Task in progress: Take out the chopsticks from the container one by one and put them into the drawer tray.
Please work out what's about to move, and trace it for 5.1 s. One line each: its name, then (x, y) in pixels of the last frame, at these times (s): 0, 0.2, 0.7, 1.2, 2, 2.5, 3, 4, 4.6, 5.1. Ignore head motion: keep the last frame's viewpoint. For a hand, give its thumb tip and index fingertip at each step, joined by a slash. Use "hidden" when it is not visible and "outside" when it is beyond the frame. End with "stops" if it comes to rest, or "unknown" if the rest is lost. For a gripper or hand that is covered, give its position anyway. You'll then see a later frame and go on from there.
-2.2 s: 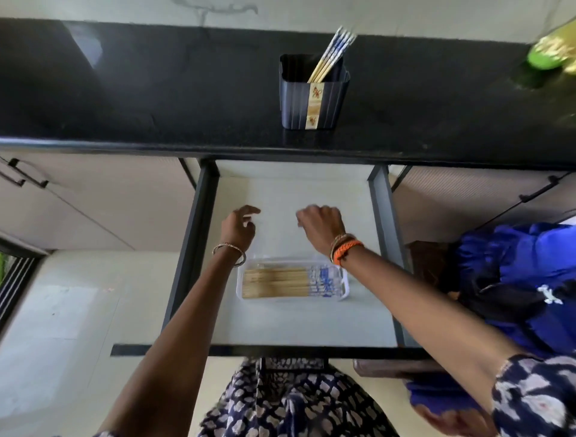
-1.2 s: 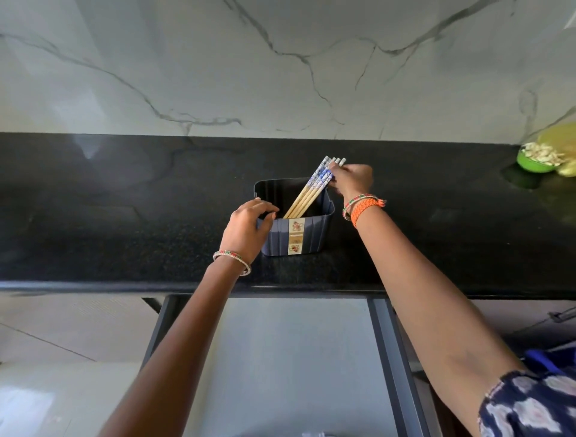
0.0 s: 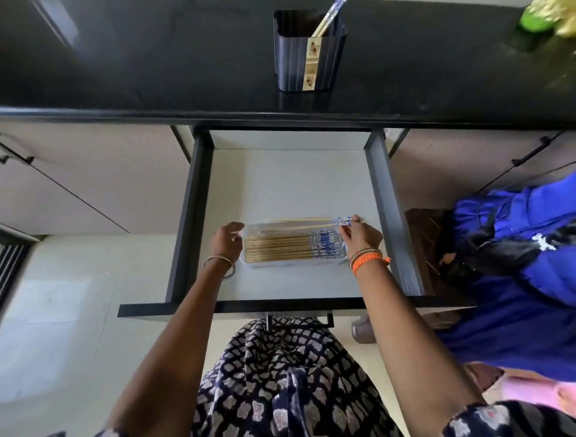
wooden chopsticks with blue-patterned ends: (304, 223) (305, 228) (295, 238) (285, 239) hidden hidden hidden hidden hidden hidden
wooden chopsticks with blue-patterned ends: hidden hidden hidden hidden hidden (319, 24) (324, 25) (319, 176) (288, 236) (291, 239)
left hand: (236, 238)/(243, 227) (237, 239)/(242, 227) (239, 242)/(242, 229) (240, 243)/(243, 230) (277, 108)/(286, 88) (288, 43)/(287, 26) (288, 45)/(288, 39) (241, 185)/(252, 177) (241, 244)/(240, 244) (237, 236)/(236, 227)
right hand: (350, 217)/(346, 224) (351, 221)/(347, 227) (330, 229)/(330, 226) (323, 232)/(326, 231) (350, 78)/(345, 71) outside/(337, 2) outside/(335, 7) (364, 176)/(366, 173) (327, 231)/(324, 232) (332, 232)/(329, 226)

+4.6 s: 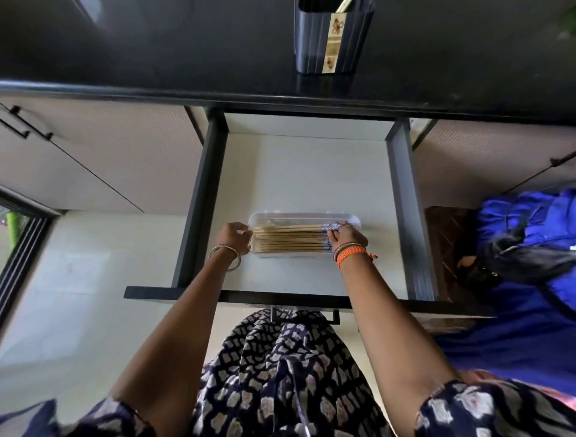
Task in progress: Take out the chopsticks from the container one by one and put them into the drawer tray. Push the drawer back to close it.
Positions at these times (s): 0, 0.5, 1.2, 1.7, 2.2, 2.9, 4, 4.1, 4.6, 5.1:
wooden chopsticks with blue-patterned ends: (343, 6) (343, 6) (343, 6) outside (365, 29) (310, 233) hidden hidden hidden hidden
clear plastic tray: (303, 234) (300, 236) (302, 234) (302, 234) (302, 234) (302, 234) (303, 235) (302, 236) (301, 237) (300, 249)
left hand: (250, 233)/(249, 232) (246, 224)/(246, 215) (308, 6)/outside (305, 16)/outside (270, 99)/(274, 85) (236, 228)/(246, 232) (249, 216)/(255, 227) (249, 217)/(254, 223) (249, 233)/(255, 232) (250, 242)/(253, 243)
right hand: (340, 225)/(337, 226) (345, 226)/(342, 220) outside outside (439, 3)/outside (344, 228)/(342, 222) (319, 238)/(317, 240) (320, 239)/(316, 244) (356, 231)/(356, 233) (357, 247)/(360, 244)

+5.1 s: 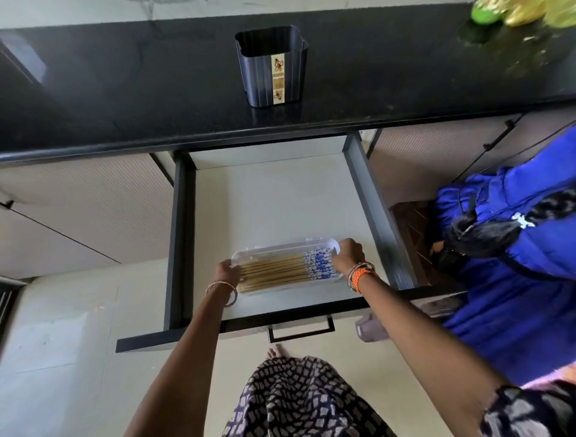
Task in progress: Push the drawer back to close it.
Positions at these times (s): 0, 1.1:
clear plastic tray: (285, 267) (276, 184)
kitchen drawer with dark sides: (279, 239) (275, 179)
left hand: (236, 270)/(238, 270) (265, 214)/(267, 203)
right hand: (337, 254)/(339, 251) (315, 210)/(309, 209)

